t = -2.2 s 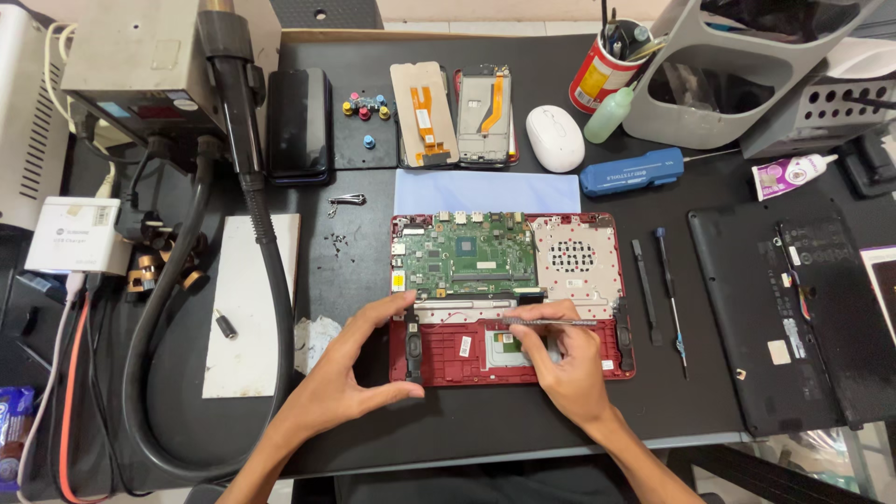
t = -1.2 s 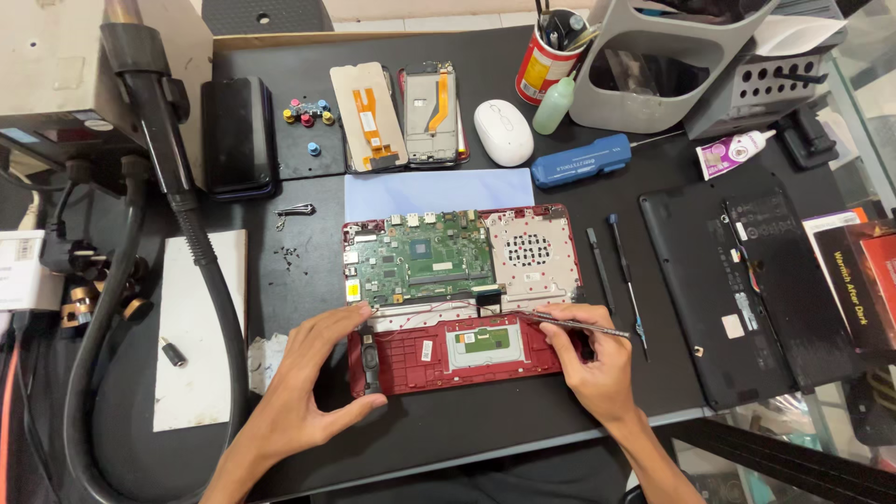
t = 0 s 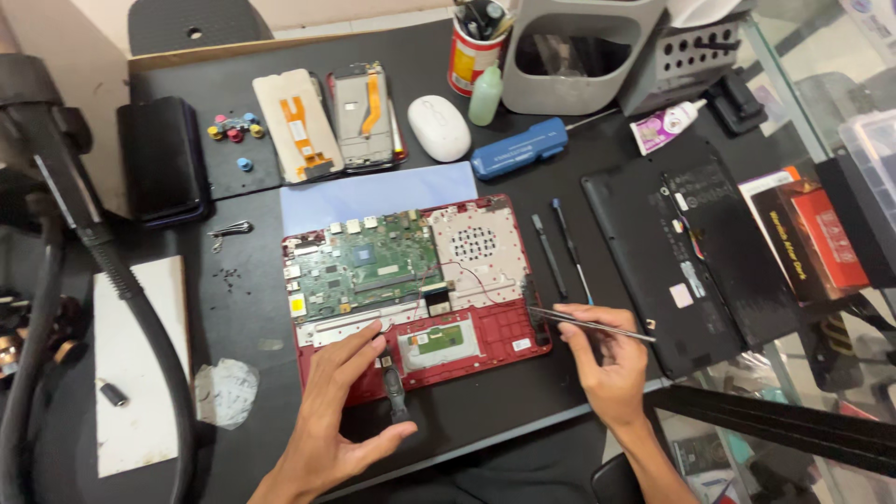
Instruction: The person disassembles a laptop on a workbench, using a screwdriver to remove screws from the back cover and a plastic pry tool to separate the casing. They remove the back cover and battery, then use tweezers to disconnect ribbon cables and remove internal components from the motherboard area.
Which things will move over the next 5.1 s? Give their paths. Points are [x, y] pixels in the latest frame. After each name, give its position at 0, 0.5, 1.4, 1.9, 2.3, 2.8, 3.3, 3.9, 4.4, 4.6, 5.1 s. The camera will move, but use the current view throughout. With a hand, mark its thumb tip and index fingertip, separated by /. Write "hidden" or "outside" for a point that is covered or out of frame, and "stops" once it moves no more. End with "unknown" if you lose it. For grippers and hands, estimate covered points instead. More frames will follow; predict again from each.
metal tweezers: [594, 325] [571, 315] [646, 307] [612, 284] [611, 295] stops
black laptop speaker: [393, 388] [445, 384] [452, 379] [445, 380] [450, 378] [454, 385] [463, 386] [518, 341] [535, 321] [556, 308] [638, 199]
black laptop speaker: [538, 314] [538, 314] [538, 314] [538, 314] [544, 313] [494, 336] [471, 382] [525, 333] [542, 315] [563, 304] [647, 198]
left hand: [410, 427]/[378, 340] [457, 425]/[438, 332] [467, 420]/[442, 331] [461, 421]/[432, 333] [465, 421]/[437, 333] [470, 428]/[440, 340] [478, 439]/[445, 349] [503, 437]/[475, 380] [369, 307]/[304, 254] [336, 278]/[274, 234] [339, 282]/[296, 246]
right hand: [568, 328]/[581, 313] [546, 316]/[550, 305] [631, 303]/[630, 286] [611, 301]/[626, 270] [531, 327]/[553, 300] [500, 363]/[499, 332] [482, 391]/[470, 371] [532, 359]/[533, 331] [548, 341]/[550, 314] [564, 329]/[569, 303] [642, 209]/[650, 181]

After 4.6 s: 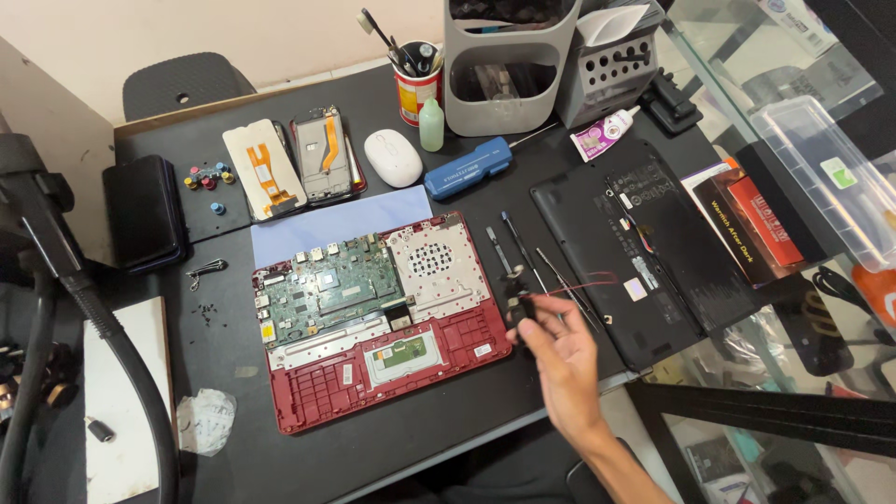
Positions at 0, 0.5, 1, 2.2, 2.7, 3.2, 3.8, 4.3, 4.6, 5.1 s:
black laptop speaker: [517, 308] [584, 199] [545, 172] stops
black laptop speaker: [526, 304] [596, 198] [553, 164] [548, 156] stops
blue plastic tool case: [468, 168] [468, 168] [468, 168] [468, 168] [465, 181] [396, 190] [230, 101] [247, 118] [237, 114] [234, 115]
left hand: [304, 298]/[244, 263] [307, 301]/[266, 273] [382, 354]/[355, 333] [538, 464]/[525, 467] [441, 437]/[447, 461] [289, 392]/[302, 405] [312, 354]/[305, 353] [318, 360]/[317, 360] [292, 340]/[287, 338] [294, 305]/[277, 321]
right hand: [524, 326]/[528, 301] [589, 208]/[593, 182] [559, 168]/[554, 153] [509, 210]/[505, 189] [496, 186]/[471, 163] [423, 213]/[414, 173] [254, 116]/[242, 87] [260, 116]/[254, 102] [247, 93]/[237, 80] [460, 178]/[458, 173]

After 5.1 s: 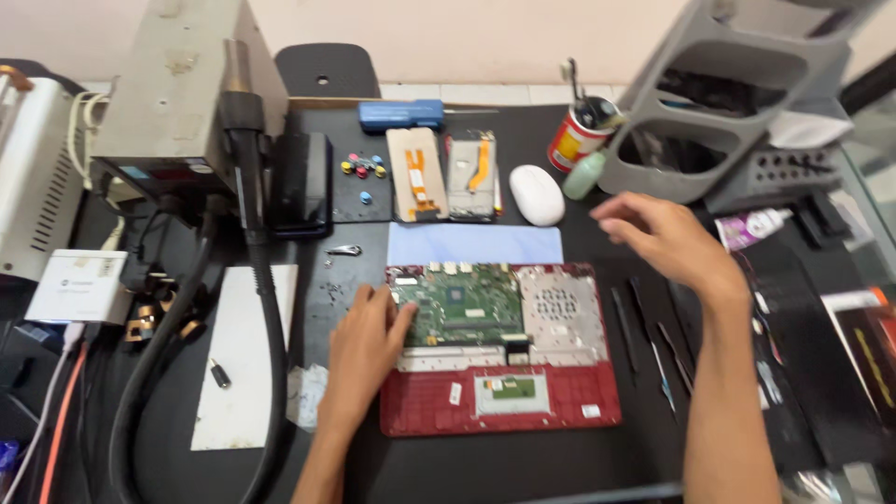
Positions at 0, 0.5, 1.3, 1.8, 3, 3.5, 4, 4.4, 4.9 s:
black and blue precision screwdriver: [648, 333] [650, 327] [663, 305] [638, 293] [355, 231] [357, 230] [361, 229] [369, 232] [350, 235]
left hand: [412, 304]/[389, 314] [431, 301]/[408, 281] [410, 296]/[403, 275] [370, 264]/[371, 255] [357, 242]/[367, 228] [378, 252]/[398, 235] [407, 255]/[395, 232] [404, 255]/[397, 227] [409, 287]/[392, 235]
right hand: [606, 227]/[601, 220] [635, 311]/[650, 288] [648, 289]/[658, 279] [626, 291]/[634, 278] [395, 232]/[410, 194] [371, 237]/[387, 218] [373, 228]/[390, 202] [376, 230]/[397, 203] [387, 236]/[393, 206]

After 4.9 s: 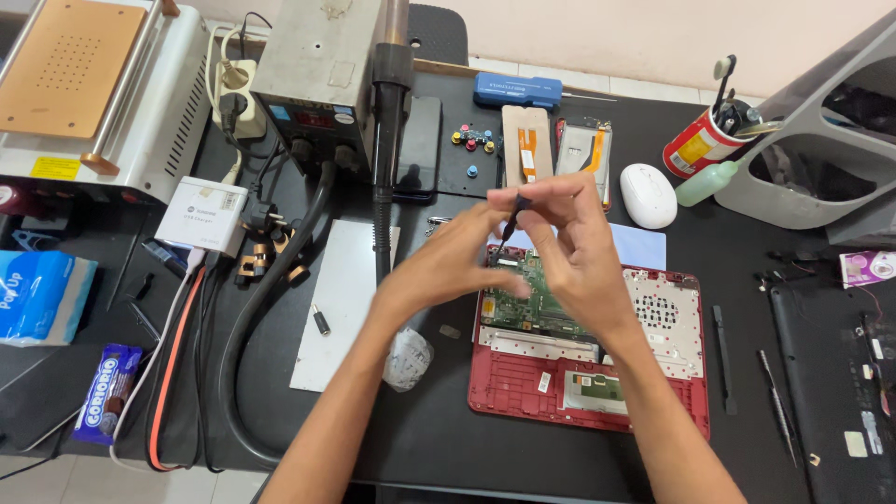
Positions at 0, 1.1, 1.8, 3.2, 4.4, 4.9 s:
black and blue precision screwdriver: [510, 227] [515, 222] [614, 235] [770, 245] [754, 250] [764, 264]
left hand: [516, 285]/[506, 230] [473, 268]/[472, 263] [440, 265]/[444, 251] [454, 300]/[444, 256] [449, 320]/[409, 286] [452, 310]/[408, 278]
right hand: [518, 231]/[534, 202] [533, 218]/[562, 186] [637, 227]/[683, 204] [846, 240]/[841, 214] [810, 237]/[872, 213] [815, 246]/[879, 215]

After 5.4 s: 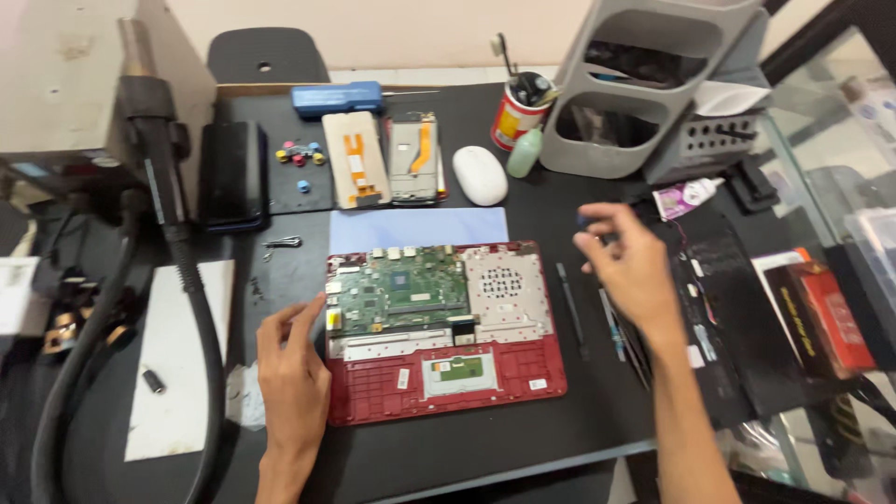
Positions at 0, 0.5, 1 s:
black and blue precision screwdriver: [596, 259] [591, 281] [585, 295]
left hand: [309, 342]/[318, 296] [436, 308]/[460, 283] [448, 282]/[449, 264]
right hand: [579, 238]/[586, 210] [578, 273]/[583, 255] [477, 272]/[480, 260]

